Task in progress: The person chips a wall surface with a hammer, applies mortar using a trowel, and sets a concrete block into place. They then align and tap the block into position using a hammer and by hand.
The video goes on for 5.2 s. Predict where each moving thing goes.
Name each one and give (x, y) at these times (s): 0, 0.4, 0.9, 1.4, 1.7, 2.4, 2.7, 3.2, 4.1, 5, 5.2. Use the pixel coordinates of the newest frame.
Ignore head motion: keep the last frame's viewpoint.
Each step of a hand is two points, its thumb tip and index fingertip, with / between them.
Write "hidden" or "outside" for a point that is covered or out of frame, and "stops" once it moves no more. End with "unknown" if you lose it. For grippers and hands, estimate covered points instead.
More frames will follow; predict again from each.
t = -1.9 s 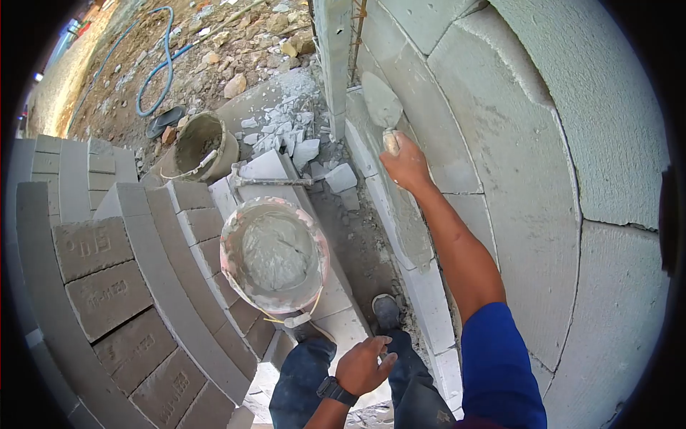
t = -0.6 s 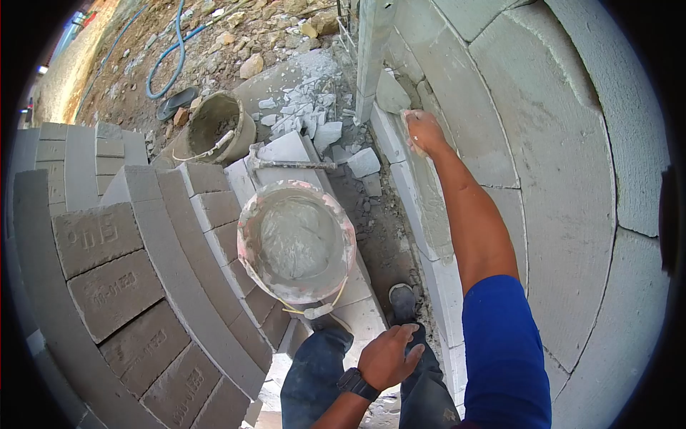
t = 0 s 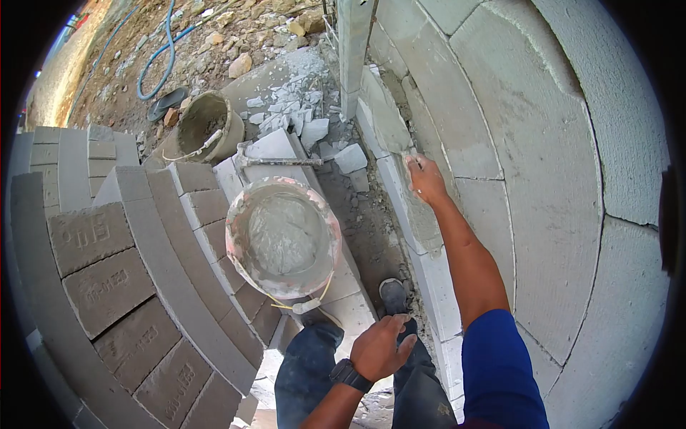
trowel with wooden handle: (405, 148) (422, 198) (434, 249) (424, 243) (424, 219) (436, 267) (423, 226) (393, 114) (425, 228) (405, 165) (410, 189)
left hand: (413, 338)/(406, 318) (424, 341)/(416, 321) (436, 346)/(429, 328) (438, 349)/(432, 332) (436, 350)/(430, 333) (437, 348)/(431, 331) (436, 349)/(429, 332) (420, 343)/(414, 324) (435, 344)/(429, 326) (440, 344)/(435, 326) (443, 341)/(437, 324)
right hand: (406, 158)/(406, 162) (433, 215)/(432, 213) (443, 275)/(456, 266) (432, 270)/(442, 261) (435, 249)/(440, 240) (447, 290)/(446, 291) (435, 242)/(436, 243) (397, 130)/(398, 142) (435, 237)/(435, 244) (424, 183)/(427, 188) (428, 206)/(431, 209)

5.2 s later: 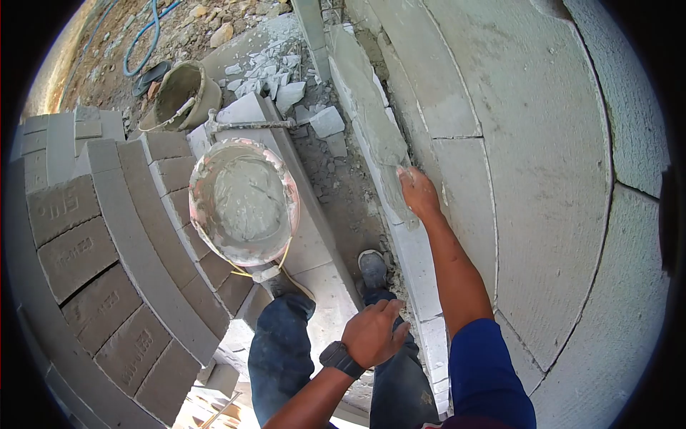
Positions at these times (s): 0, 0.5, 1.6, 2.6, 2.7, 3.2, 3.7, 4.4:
trowel with wooden handle: (394, 157) (422, 232) (264, 211) (269, 215) stops
large light-gray concrete block: hidden hidden hidden hidden hidden hidden (424, 239) (380, 126)
left hand: (405, 326)/(401, 305) (407, 330)/(404, 310) outside unknown
right hand: (402, 170)/(407, 175) (426, 253)/(431, 251) (110, 420)/(65, 366) unknown

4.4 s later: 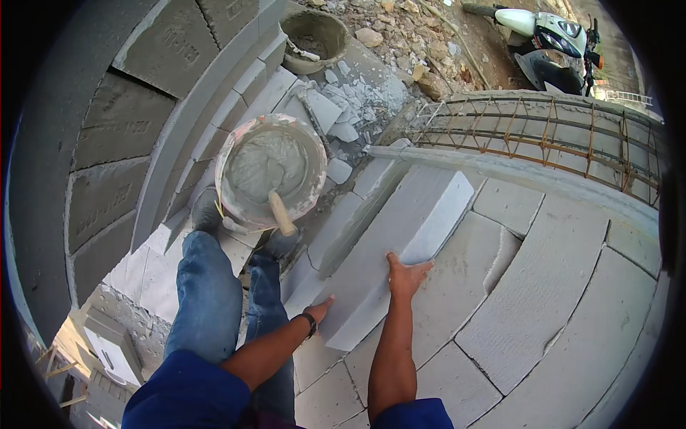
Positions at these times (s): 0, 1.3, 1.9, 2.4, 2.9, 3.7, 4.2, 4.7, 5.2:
large light-gray concrete block: (394, 247) (376, 224) (376, 224) (375, 222) (377, 219) (397, 220) (397, 218) (398, 212) (390, 212)
left hand: (335, 293)/(320, 308) (337, 272)/(329, 290) (338, 278)/(325, 291) (336, 277)/(325, 291) (335, 276)/(326, 289) (350, 292)/(323, 271) (349, 292)/(324, 272) (336, 275)/(319, 267) (327, 260)/(326, 249)
right hand: (389, 254)/(434, 264) (388, 215)/(426, 226) (386, 214)/(426, 225) (386, 215)/(429, 220) (383, 213)/(429, 214) stops

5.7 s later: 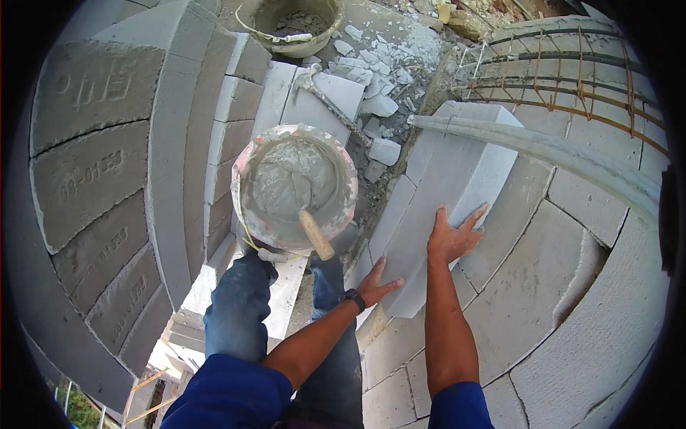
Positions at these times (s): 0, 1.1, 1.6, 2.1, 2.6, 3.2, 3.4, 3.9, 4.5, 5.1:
large light-gray concrete block: (442, 201) (453, 202) (452, 217) (446, 218) (448, 206) (451, 202) (450, 204) (450, 214) (453, 213) (453, 209)
metal claw hammer: (331, 106) (337, 95) (460, 247) (487, 215) (428, 204) (405, 164) (414, 174) (530, 276) (517, 215) (492, 205)
left hand: (401, 280)/(383, 257) (344, 341)/(348, 303) (394, 323)/(416, 295) (390, 312)/(416, 286) (387, 311)/(402, 288) (394, 312)/(398, 293) (393, 314)/(395, 295) (393, 318)/(414, 284) stops
right hand: (442, 209)/(488, 205) (355, 124)/(363, 123) (445, 278)/(436, 286) (483, 245)/(468, 246) (423, 244)/(424, 242) (402, 191)/(407, 189) (409, 200)/(410, 202) (510, 300)/(506, 284) (508, 250)/(488, 245) (498, 224)/(486, 223)

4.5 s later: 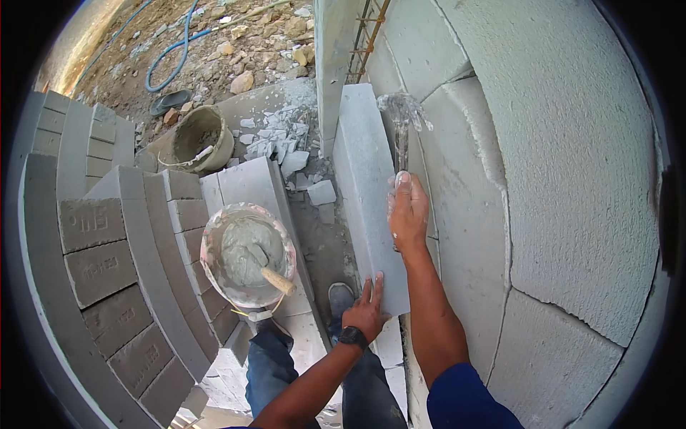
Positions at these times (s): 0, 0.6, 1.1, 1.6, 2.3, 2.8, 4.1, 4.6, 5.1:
large light-gray concrete block: (370, 193) (368, 190) (365, 190) (367, 189) (362, 187) (367, 194) (371, 211) stops
metal claw hammer: (402, 145) (396, 160) (397, 160) (410, 148) (394, 180) (393, 242) (413, 313) (434, 322) (414, 303)
left hand: (387, 317)/(378, 274) (390, 319)/(378, 274) (389, 318)/(378, 274) (389, 318)/(377, 276) (388, 317)/(378, 275) (385, 315)/(377, 275) (390, 316)/(360, 310) (392, 312)/(382, 323) (392, 312)/(381, 322)
right hand: (401, 176)/(390, 189) (397, 167)/(390, 176) (398, 169)/(390, 177) (409, 174)/(399, 184) (392, 209)/(389, 217) (397, 269)/(395, 277) (413, 333)/(404, 336) (423, 337)/(415, 337) (413, 324)/(407, 333)

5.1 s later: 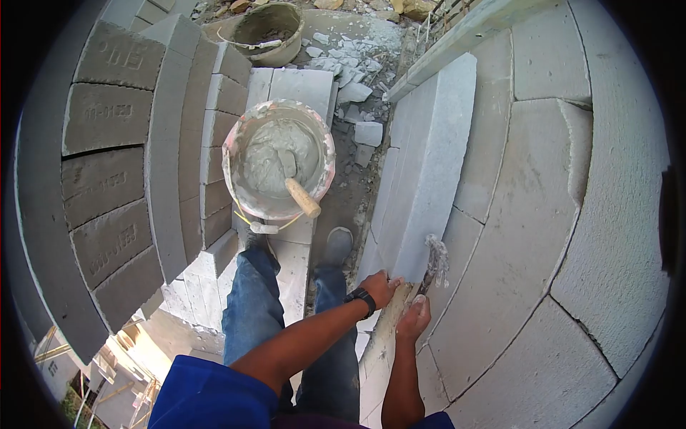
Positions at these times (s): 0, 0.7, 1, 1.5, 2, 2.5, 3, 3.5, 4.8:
large light-gray concrete block: (428, 168) (426, 158) (421, 148) (432, 147) (428, 141) (429, 139) (428, 138) (426, 140) (436, 128)
metal claw hammer: (429, 277) (441, 185) (441, 179) (442, 181) (445, 169) (447, 164) (447, 162) (446, 159) (448, 165)
left hand: (402, 277)/(383, 283) (404, 278)/(385, 284) (393, 267)/(397, 279) (389, 243)/(403, 244) (391, 235)/(407, 237) (391, 232)/(411, 237) (389, 229)/(412, 234) (391, 228)/(412, 235) (397, 200)/(394, 209)
right hand: (420, 297)/(409, 303) (427, 212)/(446, 213) (408, 195)/(460, 183) (409, 195)/(459, 181) (411, 183)/(460, 171) (414, 178)/(461, 168) (413, 176)/(462, 165) (413, 175)/(461, 163) (416, 181)/(462, 166)

